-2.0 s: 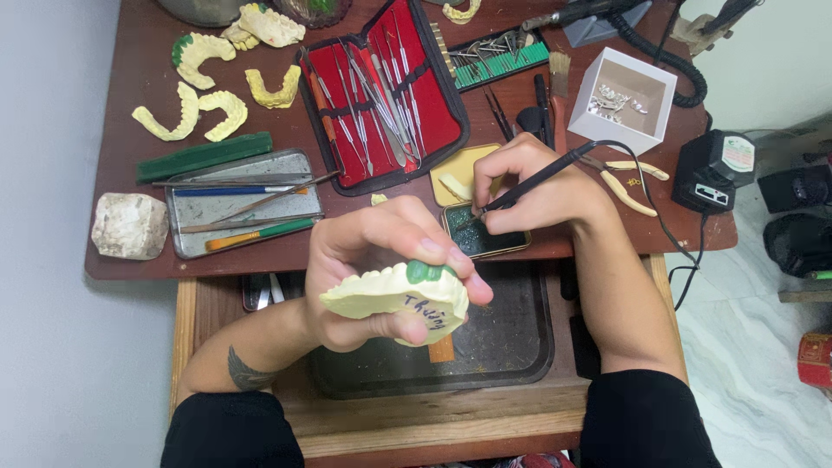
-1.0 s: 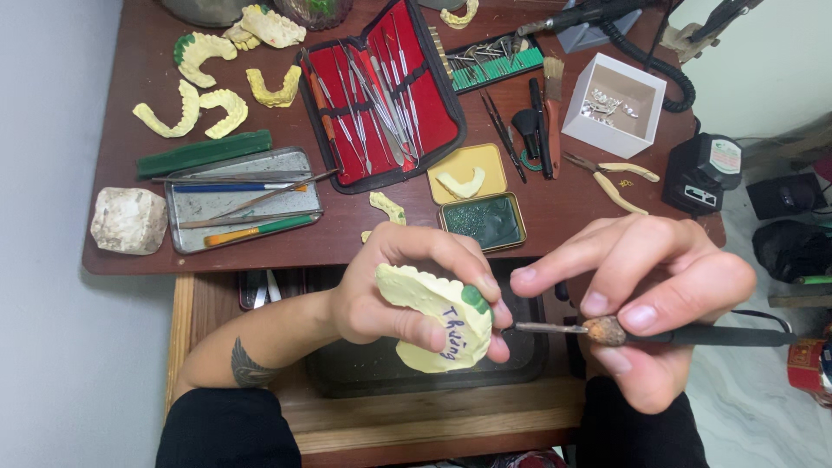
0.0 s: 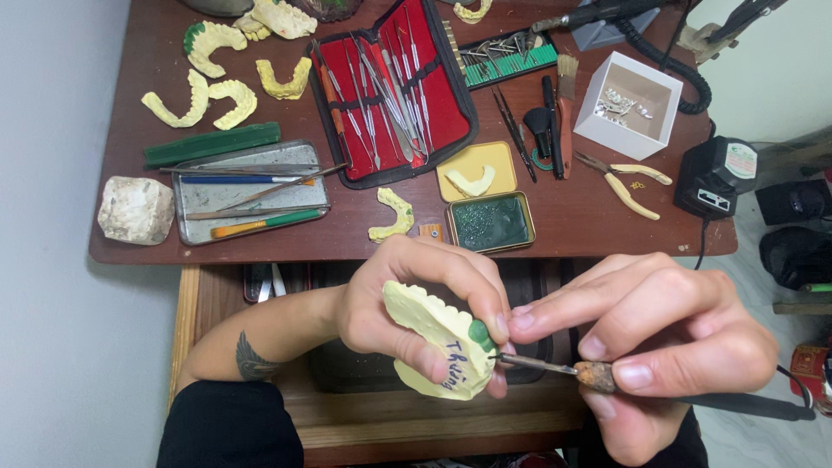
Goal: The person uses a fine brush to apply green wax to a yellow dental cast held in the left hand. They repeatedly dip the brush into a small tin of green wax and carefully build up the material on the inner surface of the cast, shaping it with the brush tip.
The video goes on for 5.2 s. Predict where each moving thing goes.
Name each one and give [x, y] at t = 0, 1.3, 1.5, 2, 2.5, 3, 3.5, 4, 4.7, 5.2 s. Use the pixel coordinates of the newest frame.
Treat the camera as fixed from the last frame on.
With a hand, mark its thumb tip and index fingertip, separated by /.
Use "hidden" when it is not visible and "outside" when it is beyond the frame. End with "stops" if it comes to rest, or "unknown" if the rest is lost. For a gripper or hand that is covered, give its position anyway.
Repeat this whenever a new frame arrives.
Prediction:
yellow dental cast with handwriting and green wax: [445, 339] [441, 344] [440, 342] [440, 343] [440, 343] [439, 346] [442, 344] [442, 346] [433, 356] [433, 355]
black corded wax pen with metal tip: [611, 380] [596, 384] [594, 383] [592, 386] [591, 388] [591, 392] [601, 398] [599, 406] [591, 403] [589, 401]
left hand: [442, 378]/[499, 331] [443, 387]/[495, 330] [443, 384]/[496, 328] [443, 387]/[494, 326] [440, 387]/[493, 327] [439, 390]/[493, 330] [442, 388]/[491, 331] [446, 398]/[493, 346] [445, 414]/[490, 343] [445, 414]/[488, 342]
right hand: [595, 387]/[636, 380] [587, 395]/[626, 391] [582, 398]/[624, 390] [579, 395]/[624, 398] [578, 397]/[621, 399] [580, 397]/[619, 403] [585, 406]/[634, 411] [585, 415]/[634, 419] [576, 415]/[621, 411] [575, 411]/[617, 412]

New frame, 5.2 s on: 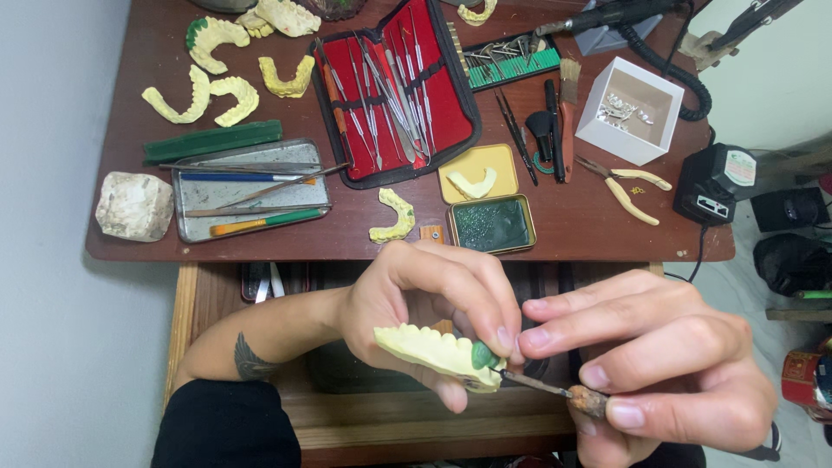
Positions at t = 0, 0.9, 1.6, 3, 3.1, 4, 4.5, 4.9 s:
black corded wax pen with metal tip: [598, 404] [597, 403] [597, 404] [601, 405] [600, 405] [603, 407] [614, 408] [625, 405]
left hand: [454, 415]/[498, 344] [455, 414]/[501, 344] [455, 414]/[501, 344] [457, 419]/[499, 348] [455, 419]/[497, 348] [457, 419]/[499, 353] [456, 417]/[498, 347] [437, 386]/[505, 338]
right hand: [584, 414]/[627, 415] [584, 419]/[629, 416] [586, 426]/[628, 417] [584, 407]/[635, 416] [578, 408]/[632, 418] [589, 412]/[636, 415] [602, 422]/[648, 415] [610, 414]/[660, 407]

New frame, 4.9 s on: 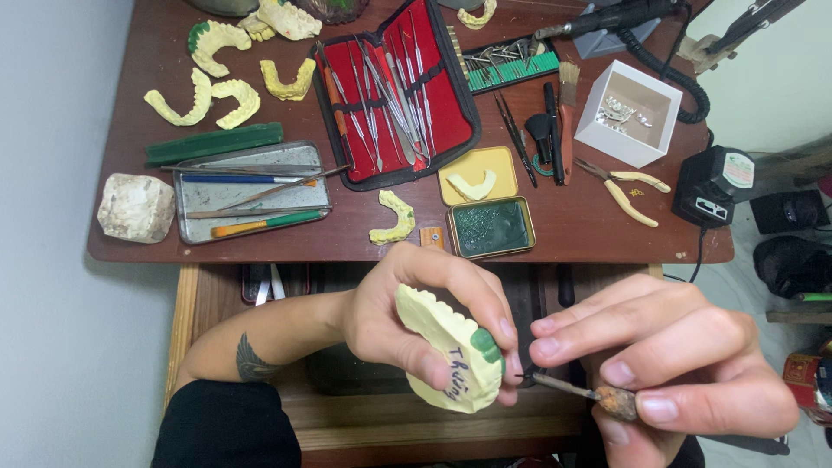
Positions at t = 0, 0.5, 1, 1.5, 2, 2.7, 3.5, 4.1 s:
yellow dental cast with handwriting and green wax: [452, 348] [446, 355] [438, 359] [439, 343] [455, 335] [458, 319] [450, 319] [426, 257]
black corded wax pen with metal tip: [627, 404] [628, 407] [627, 409] [623, 406] [630, 404] [631, 406] [655, 391] [578, 182]
left hand: [439, 385]/[506, 338] [429, 381]/[503, 346] [426, 355]/[501, 352] [421, 330]/[505, 334] [437, 341]/[506, 311] [470, 370]/[496, 306] [440, 328]/[495, 293] [405, 258]/[451, 210]
right hand: [611, 413]/[661, 407] [614, 423]/[667, 411] [611, 421]/[663, 410] [606, 413]/[656, 406] [610, 404]/[666, 407] [608, 399]/[669, 410] [637, 388]/[691, 389] [519, 212]/[530, 201]

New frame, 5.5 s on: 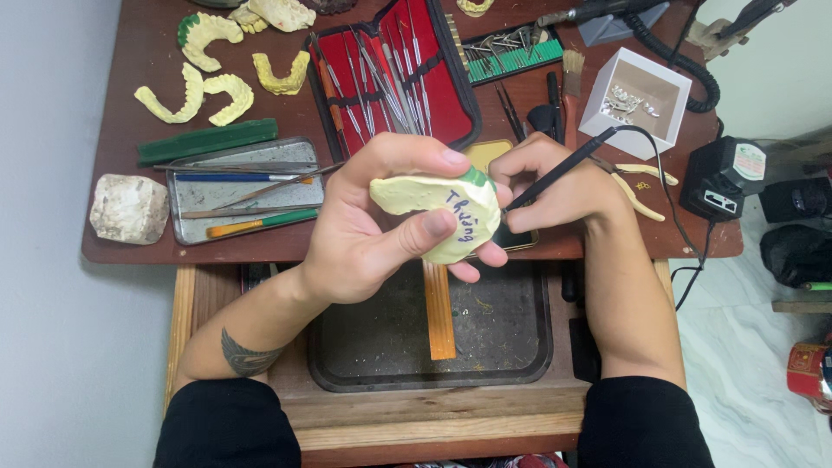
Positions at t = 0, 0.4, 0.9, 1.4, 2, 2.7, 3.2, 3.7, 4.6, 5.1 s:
yellow dental cast with handwriting and green wax: [449, 212] [451, 226] [453, 236] [453, 241] [453, 244] [449, 258] [446, 267] [446, 271] [487, 327] [464, 374]
black corded wax pen with metal tip: [546, 179] [546, 180] [544, 181] [542, 181] [543, 181] [541, 182] [542, 183] [542, 183] [662, 411] [662, 406]
left hand: [451, 222]/[461, 168] [447, 243]/[461, 193] [451, 260]/[461, 211] [454, 266]/[467, 217] [453, 265]/[466, 218] [448, 283]/[452, 238] [445, 287]/[455, 251] [443, 297]/[455, 253] [495, 350]/[489, 310] [453, 386]/[503, 343]
right hand: [513, 215]/[522, 206] [486, 218]/[512, 211] [488, 231]/[510, 212] [490, 227]/[510, 211] [496, 223]/[510, 212] [509, 214]/[510, 210] [507, 215]/[511, 210] [508, 215]/[509, 210] [629, 395]/[702, 410] [645, 415]/[697, 401]

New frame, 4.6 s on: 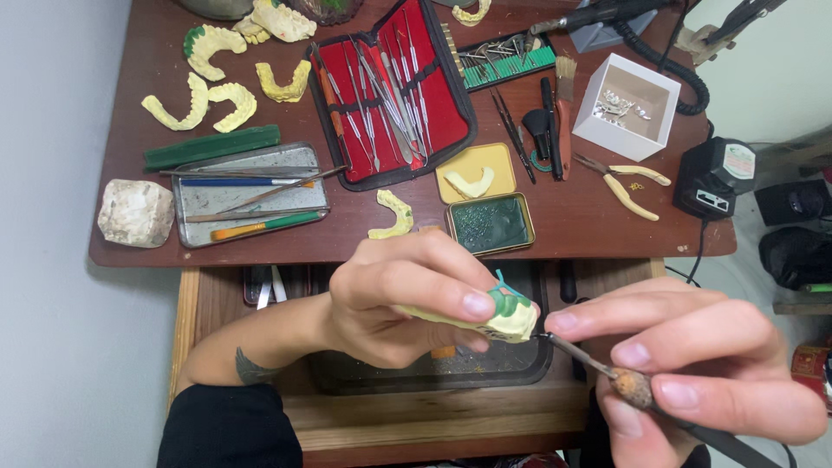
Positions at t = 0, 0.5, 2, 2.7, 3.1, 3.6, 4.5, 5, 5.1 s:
yellow dental cast with handwriting and green wax: [481, 320] [460, 367] [450, 378] stops
black corded wax pen with metal tip: [647, 396] [647, 391] [609, 393] [605, 397] [607, 400] stops
left hand: [489, 343]/[481, 303] [449, 377]/[497, 337] [439, 388]/[491, 352] [438, 390]/[491, 354] [440, 395]/[493, 358] stops
right hand: [617, 383]/[683, 393] [631, 401]/[678, 384] [595, 402]/[638, 391] [612, 436]/[637, 401] [607, 438]/[639, 407] [612, 438]/[639, 406] [603, 435]/[639, 409] [604, 438]/[637, 411] [598, 430]/[637, 411]

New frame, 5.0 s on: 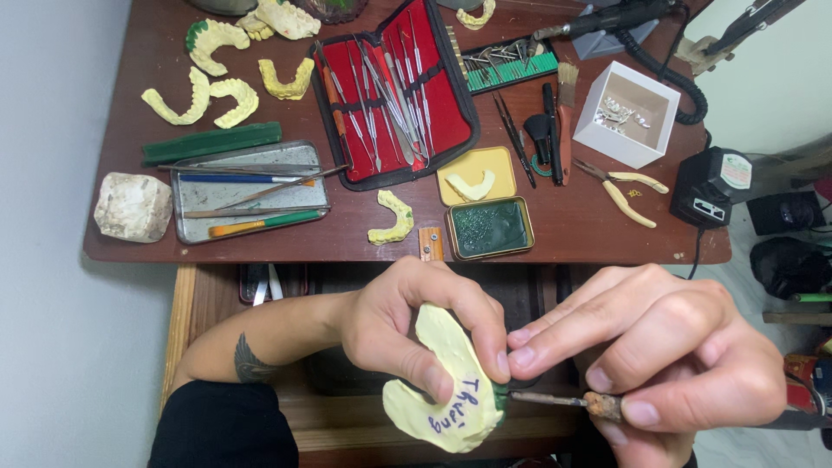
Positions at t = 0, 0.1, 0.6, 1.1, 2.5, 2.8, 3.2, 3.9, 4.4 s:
right hand: [615, 441]/[648, 413] [608, 432]/[648, 414] [613, 440]/[645, 418] [610, 439]/[648, 419] [624, 454]/[652, 421] [634, 457]/[655, 425] [620, 449]/[647, 427] stops

